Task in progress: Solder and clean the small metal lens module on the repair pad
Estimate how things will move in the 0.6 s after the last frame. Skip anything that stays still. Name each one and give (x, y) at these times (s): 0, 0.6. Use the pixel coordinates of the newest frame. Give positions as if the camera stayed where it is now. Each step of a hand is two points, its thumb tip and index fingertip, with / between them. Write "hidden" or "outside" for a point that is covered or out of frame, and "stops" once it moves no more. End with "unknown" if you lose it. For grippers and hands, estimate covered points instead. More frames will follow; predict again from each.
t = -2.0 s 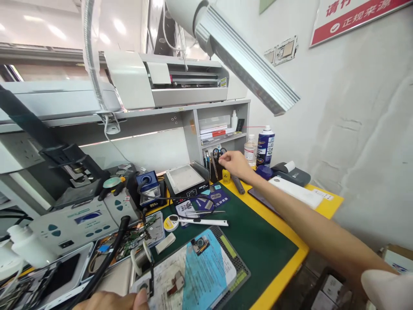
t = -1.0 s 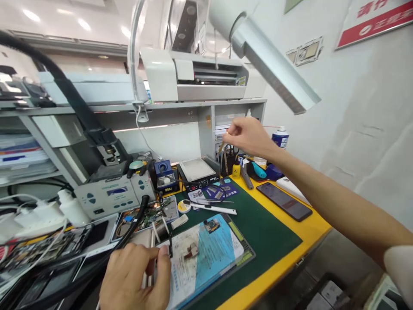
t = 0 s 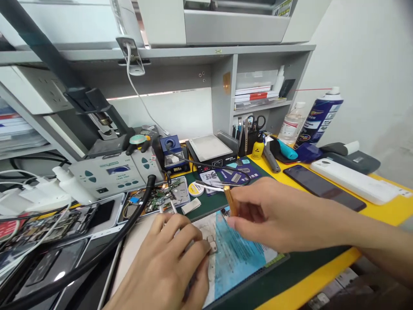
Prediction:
gold-handled precision knife: (230, 202) (237, 207)
right hand: (236, 219)/(254, 223) (217, 232)/(226, 228)

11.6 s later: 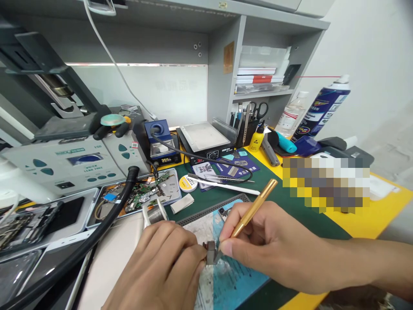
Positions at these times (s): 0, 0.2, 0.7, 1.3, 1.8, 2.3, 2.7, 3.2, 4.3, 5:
right hand: (220, 245)/(228, 247) (219, 247)/(229, 247) (221, 242)/(229, 247) (219, 242)/(228, 245) (219, 247)/(228, 252) (216, 250)/(227, 249) (216, 253)/(227, 251) (217, 254)/(228, 251) (214, 256)/(228, 247) (216, 258)/(231, 247)

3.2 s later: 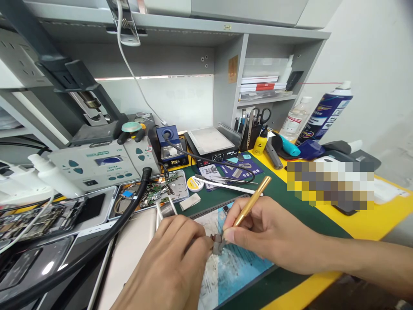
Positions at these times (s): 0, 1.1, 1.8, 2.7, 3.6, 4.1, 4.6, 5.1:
left hand: (199, 254)/(209, 260) (201, 253)/(211, 259) (200, 251)/(211, 258) (200, 252)/(208, 261) (200, 255)/(206, 268) (204, 252)/(209, 264) (205, 255)/(206, 271) (208, 251)/(208, 265)

